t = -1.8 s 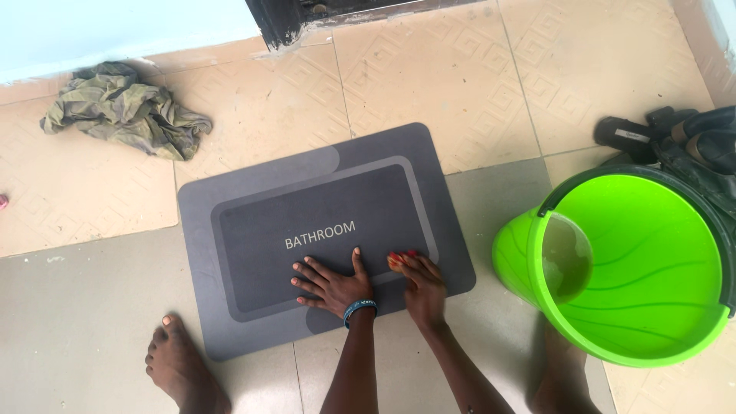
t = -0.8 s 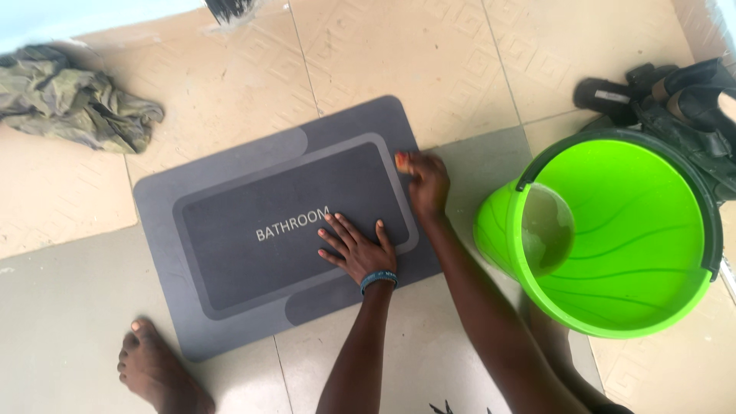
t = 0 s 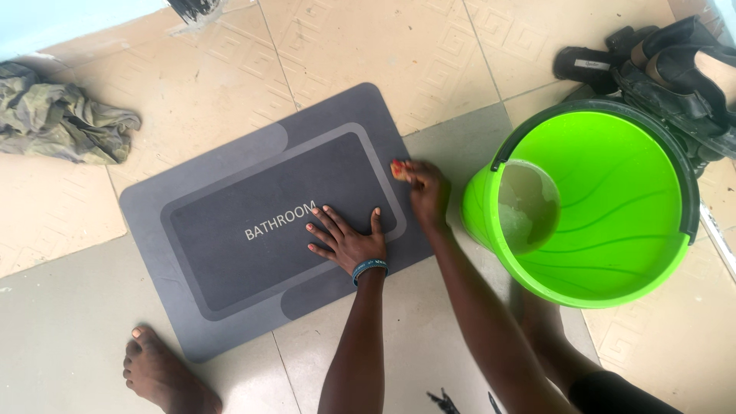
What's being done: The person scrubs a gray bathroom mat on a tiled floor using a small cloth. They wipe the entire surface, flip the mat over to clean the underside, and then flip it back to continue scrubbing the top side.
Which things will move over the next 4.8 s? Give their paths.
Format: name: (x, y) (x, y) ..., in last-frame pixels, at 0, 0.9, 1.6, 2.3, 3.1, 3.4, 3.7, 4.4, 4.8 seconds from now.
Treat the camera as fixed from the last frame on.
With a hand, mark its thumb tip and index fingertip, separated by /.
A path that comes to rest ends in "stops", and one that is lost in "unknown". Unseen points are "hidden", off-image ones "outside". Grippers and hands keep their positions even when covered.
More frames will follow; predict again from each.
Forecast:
small red and orange cloth: (399, 170) (415, 293) (405, 245) (424, 207) (416, 223) (428, 181) (414, 234) (391, 225) (400, 186)
right hand: (412, 177)/(407, 171) (421, 290)/(421, 277) (406, 256)/(407, 241) (421, 230)/(417, 215) (419, 244)/(413, 225) (430, 196)/(431, 183) (419, 238)/(418, 223) (399, 244)/(396, 226) (411, 195)/(408, 173)

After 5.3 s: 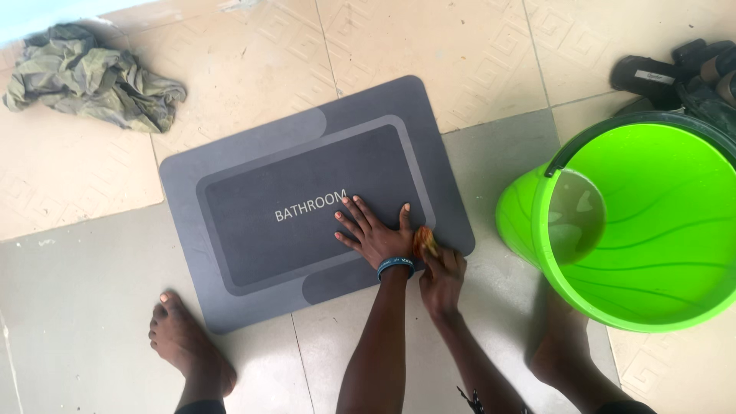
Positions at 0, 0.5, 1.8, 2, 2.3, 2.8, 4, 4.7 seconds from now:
small red and orange cloth: (424, 240) (423, 224) (411, 230) (411, 210) (409, 145) (416, 201) (416, 215) (396, 237)
left hand: (406, 205)/(352, 199) (379, 209)/(354, 197) (375, 209)/(358, 197) (375, 210)/(358, 197) (373, 210)/(357, 197) (395, 203)/(355, 198) (373, 212)/(355, 197) (385, 227)/(370, 212)
right hand: (431, 260)/(423, 243) (434, 244)/(422, 226) (420, 244)/(410, 233) (424, 226)/(411, 217) (416, 172)/(404, 158) (419, 219)/(412, 212) (420, 183)/(426, 190) (433, 199)/(441, 201)

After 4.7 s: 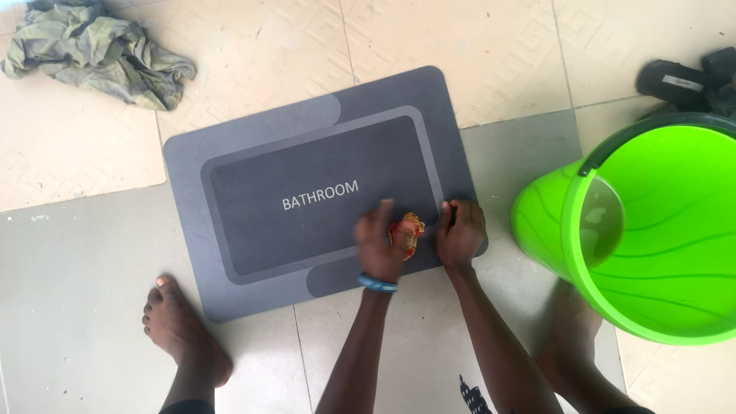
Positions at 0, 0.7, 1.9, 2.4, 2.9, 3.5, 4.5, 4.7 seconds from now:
small red and orange cloth: (407, 233) (418, 247) (434, 282) (399, 239) (426, 242) (408, 228) (346, 181) (374, 207)
left hand: (397, 223)/(382, 207) (408, 245)/(403, 235) (439, 286)/(432, 287) (409, 248)/(398, 237) (431, 243)/(425, 244) (413, 235)/(406, 233) (348, 181)/(340, 183) (378, 208)/(363, 207)

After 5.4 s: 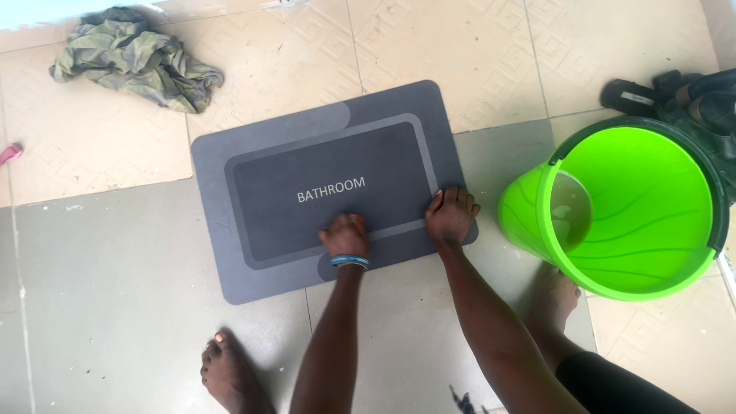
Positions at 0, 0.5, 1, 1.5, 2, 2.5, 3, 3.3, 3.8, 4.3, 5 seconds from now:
small red and orange cloth: (355, 220) (366, 233) (376, 231) (386, 228) (398, 226) (372, 214) (338, 215) (337, 207) (334, 194) (331, 181) (329, 172)
left hand: (356, 218)/(355, 223) (367, 240)/(366, 239) (398, 231)/(400, 226) (430, 250)/(432, 247) (388, 229)/(388, 212) (372, 222)/(374, 213) (340, 218)/(338, 216) (399, 247)/(407, 234) (397, 233)/(395, 215) (334, 194)/(330, 182) (374, 194)/(370, 177)

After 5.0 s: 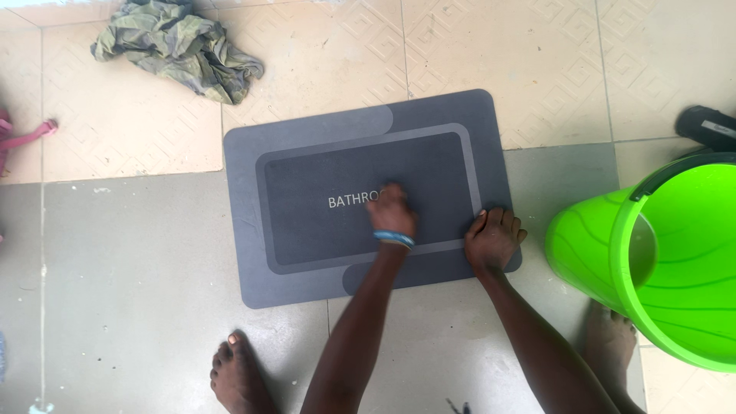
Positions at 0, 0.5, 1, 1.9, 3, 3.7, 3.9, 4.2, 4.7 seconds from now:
small red and orange cloth: (356, 182) (354, 174) (389, 179) (384, 164) (459, 229) (476, 160) (480, 202) (474, 209) (489, 234)
left hand: (402, 208)/(399, 190) (355, 184)/(353, 176) (382, 186)/(382, 176) (384, 174)/(382, 167) (444, 227)/(456, 224) (417, 207)/(366, 195) (416, 204)/(368, 192) stops
right hand: (483, 215)/(489, 220) (484, 216)/(490, 222) (484, 216)/(488, 223) (483, 212)/(487, 220) (453, 245)/(464, 222) (479, 184)/(472, 160) (474, 215)/(471, 200) (474, 216)/(470, 204) (494, 248)/(490, 231)

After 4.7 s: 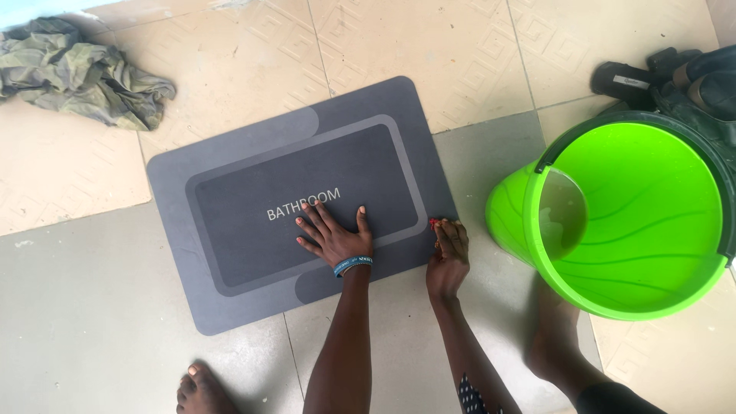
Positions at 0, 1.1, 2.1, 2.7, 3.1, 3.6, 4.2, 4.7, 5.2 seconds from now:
small red and orange cloth: (438, 227) (412, 236) (429, 197) (414, 198) (417, 176) (397, 220) (414, 228) (426, 234) (425, 235)
right hand: (445, 239)/(439, 224) (419, 228)/(415, 224) (430, 203)/(434, 197) (414, 208)/(416, 196) (416, 187)/(420, 175) (398, 231)/(394, 222) (412, 235)/(408, 225) (425, 241)/(420, 230) (420, 247)/(418, 237)

